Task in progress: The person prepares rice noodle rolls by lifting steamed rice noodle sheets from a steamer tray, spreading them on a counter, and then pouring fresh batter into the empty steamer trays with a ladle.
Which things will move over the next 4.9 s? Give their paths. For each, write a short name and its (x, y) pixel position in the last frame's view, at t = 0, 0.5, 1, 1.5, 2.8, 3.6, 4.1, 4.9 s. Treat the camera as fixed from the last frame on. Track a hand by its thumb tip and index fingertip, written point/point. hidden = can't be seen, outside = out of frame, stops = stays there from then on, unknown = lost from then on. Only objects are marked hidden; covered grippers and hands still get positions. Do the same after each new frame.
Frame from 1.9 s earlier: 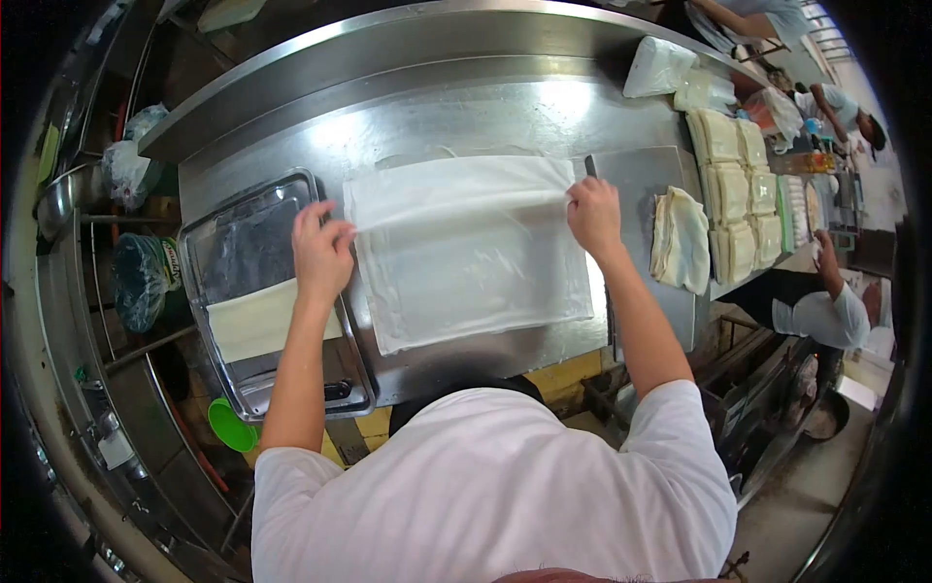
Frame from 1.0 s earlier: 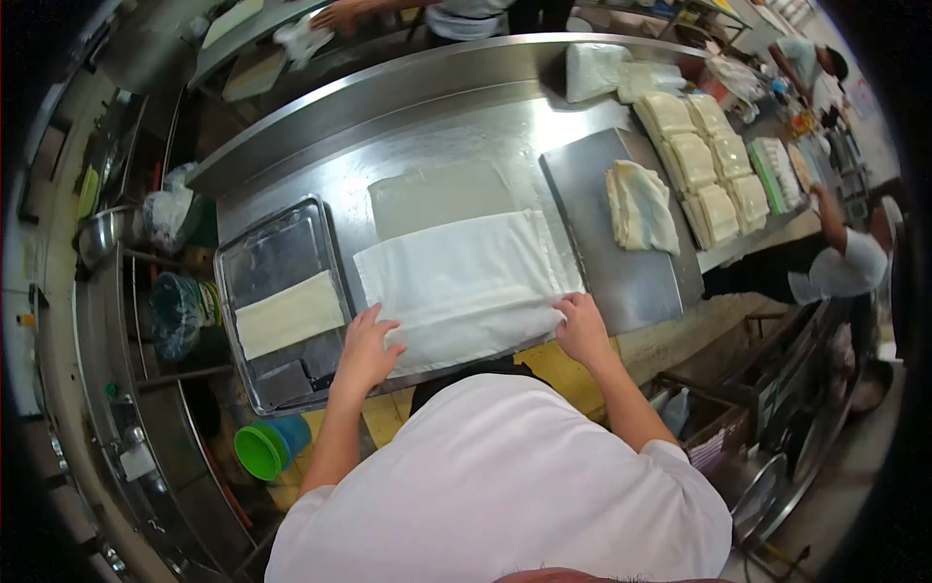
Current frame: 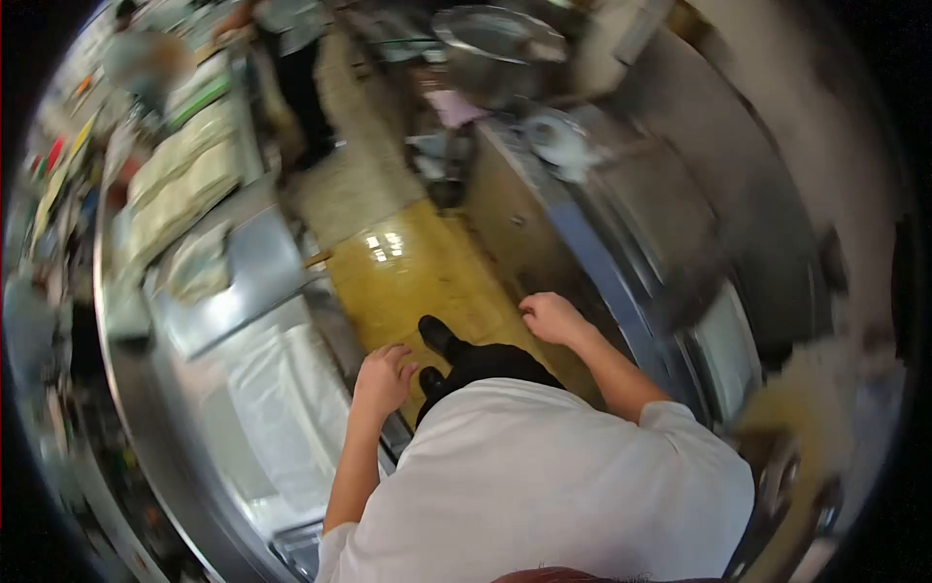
wet white steaming cloth: (731, 350) (731, 350) (735, 356) (732, 350) (722, 365) (797, 355) (789, 255) (712, 158)
left hand: (417, 366)/(411, 352) (538, 367)/(535, 353) (695, 365)/(694, 361) (702, 333)/(702, 331) (723, 319)/(721, 315) (803, 278)/(804, 271) (796, 146)/(790, 142) (677, 24)/(672, 24)
right hand: (531, 313)/(528, 305) (633, 370)/(630, 362) (721, 385)/(719, 385) (731, 400)/(731, 397) (745, 388)/(743, 388) (835, 391)/(835, 391) (860, 334)/(858, 335) (815, 232)/(814, 233)

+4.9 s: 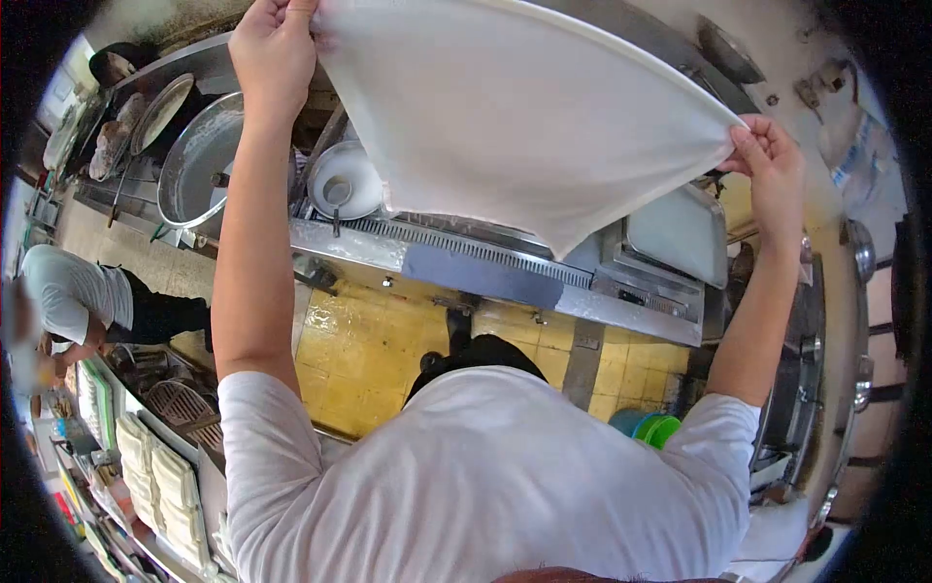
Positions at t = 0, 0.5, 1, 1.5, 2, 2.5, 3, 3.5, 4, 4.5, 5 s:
wet white steaming cloth: (517, 124) (479, 205) (486, 195) (492, 178) (489, 173) (486, 162) (491, 162) (491, 146) (493, 148) (495, 144) (491, 154)
left hand: outside (393, 142)/(392, 144) (422, 117)/(418, 118) (435, 86)/(434, 86) (435, 82)/(431, 78) (430, 89)/(438, 79) (431, 92)/(444, 82) (423, 182)/(431, 172) (423, 179)/(433, 164) (430, 213)/(435, 201) (405, 241)/(406, 229)
right hand: (737, 125)/(732, 120) (575, 196)/(578, 197) (568, 166)/(573, 167) (569, 134)/(575, 136) (557, 123)/(561, 118) (455, 94)/(459, 93) (420, 159)/(422, 160) (450, 183)/(446, 184) (624, 217)/(623, 213) (581, 127)/(590, 123) (557, 141)/(571, 120)

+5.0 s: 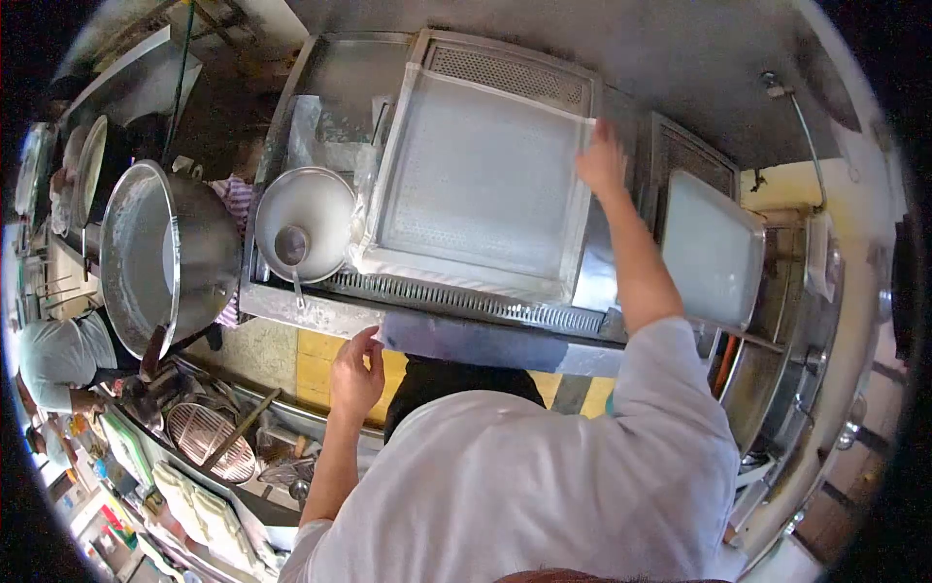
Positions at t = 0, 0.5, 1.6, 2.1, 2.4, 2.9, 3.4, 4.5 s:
wet white steaming cloth: (485, 182) (471, 199) (483, 200) stops
long steel ladle with wooden handle: (160, 335) (160, 335) (160, 335) (160, 335) (160, 335) (140, 335) (159, 308) (167, 324)
left hand: (376, 348)/(375, 331) (332, 371)/(329, 355) (362, 401)/(360, 384) (357, 415)/(361, 402) (273, 436)/(268, 423) (176, 425)/(168, 414) (151, 376)/(148, 361) (153, 366)/(148, 358)
right hand: (581, 149)/(603, 118) (544, 234)/(559, 204) (649, 268)/(652, 253) (626, 278)/(633, 271) (328, 331)/(314, 276) (128, 367)/(121, 364) (155, 347)/(157, 334) (146, 358)/(152, 342)

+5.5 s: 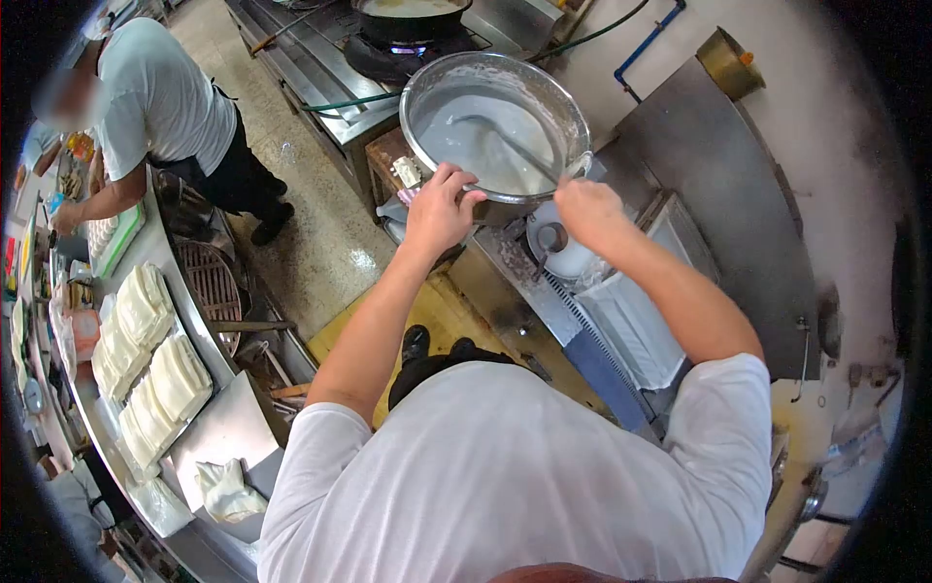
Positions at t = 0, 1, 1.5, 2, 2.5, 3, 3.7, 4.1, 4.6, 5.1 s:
long steel ladle with wooden handle: (524, 153) (550, 186) (541, 172) (600, 193) (618, 169) (542, 103) (457, 70) (414, 75) (399, 78) (410, 85)
small steel cup-shaped scoop: (552, 239) (552, 239) (552, 239) (552, 239) (552, 239) (550, 238) (627, 107) (496, 127) (481, 144) (491, 137)
left hand: (480, 193)/(472, 181) (482, 195)/(474, 184) (485, 194)/(476, 184) (573, 229)/(590, 200) (614, 179)/(625, 185) (553, 103)/(560, 97) (462, 59)/(461, 50) (425, 82)/(425, 75) (424, 92)/(425, 89) (423, 99)/(423, 95)
right hand: (574, 209)/(573, 207) (591, 193)/(606, 200) (581, 215)/(590, 233) (618, 283)/(609, 265) (610, 275)/(609, 256) (544, 257)/(549, 266) (623, 128)/(615, 129) (517, 133)/(515, 134) (492, 150)/(493, 148) (517, 151)/(517, 155)

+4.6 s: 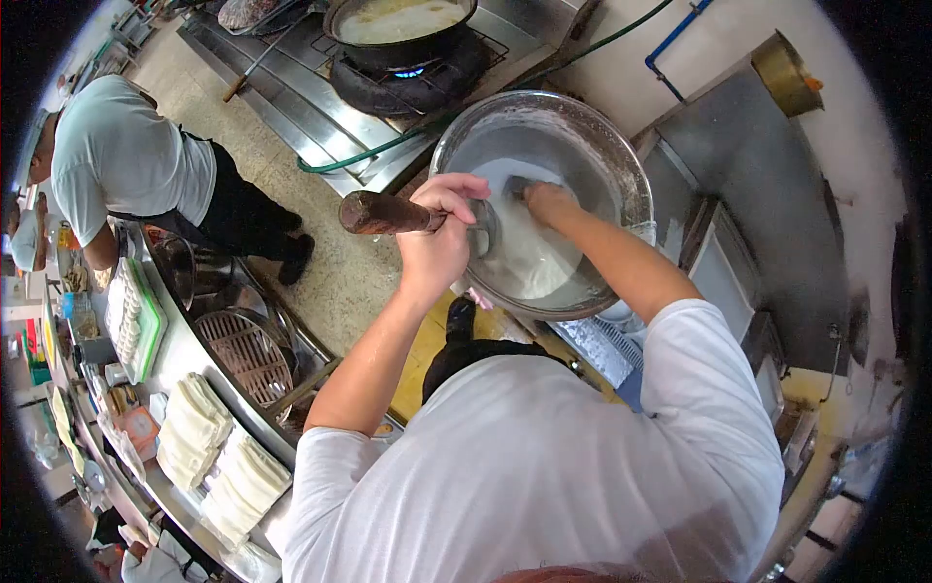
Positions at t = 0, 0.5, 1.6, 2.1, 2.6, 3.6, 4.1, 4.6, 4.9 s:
long steel ladle with wooden handle: (430, 220) (437, 211) (622, 225) stops
small steel cup-shaped scoop: (518, 189) (534, 192) (735, 321) (725, 332) (718, 341) (766, 341) (756, 373) (760, 373) (751, 376)
left hand: (461, 208)/(465, 216) (459, 204)/(459, 205) (673, 335)/(676, 330) (692, 364)/(698, 359) (670, 347)/(674, 341) (690, 353)/(690, 322) (716, 312)/(717, 281) (718, 363)/(728, 328) (699, 321)/(699, 293)
right hand: (533, 200)/(533, 194) (567, 212)/(567, 217) (729, 338)/(728, 345) (718, 345)/(717, 351) (713, 359)/(712, 360) (745, 366)/(751, 354) (732, 399)/(742, 383) (737, 399)/(746, 383) (732, 403)/(738, 388)

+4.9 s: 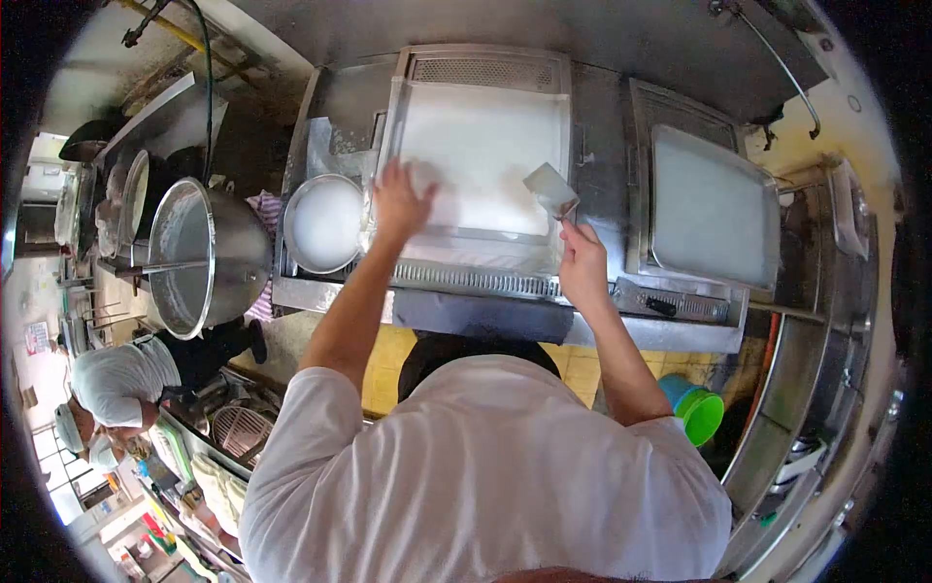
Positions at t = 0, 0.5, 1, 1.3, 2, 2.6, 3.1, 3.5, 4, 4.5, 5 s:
small steel cup-shaped scoop: (552, 191) (513, 186) (325, 255) (335, 239) (323, 237) stops
steel steamer lid with rag-wrapped handle: hidden hidden (306, 536) (306, 536) (305, 535) (286, 533) (292, 433) (421, 198) (480, 138) (474, 140) (445, 145)
left hand: (434, 185)/(405, 161) (334, 263)/(335, 263) (305, 396)/(299, 392) (291, 459)/(287, 457) (288, 543)/(302, 544) (269, 551)/(272, 559) (256, 461)/(233, 461) (395, 175)/(361, 157) (476, 96)/(455, 76) (469, 122)/(449, 106) (391, 321)/(387, 312)
right hand: (571, 249)/(563, 220) (548, 244)/(538, 215) (350, 279)/(339, 264) (344, 254)/(339, 249) (309, 434)/(309, 428) (386, 392)/(383, 384) (534, 357)/(527, 346) (603, 362)/(602, 350) (586, 361)/(590, 352) (560, 297)/(559, 286) (453, 95)/(471, 71)

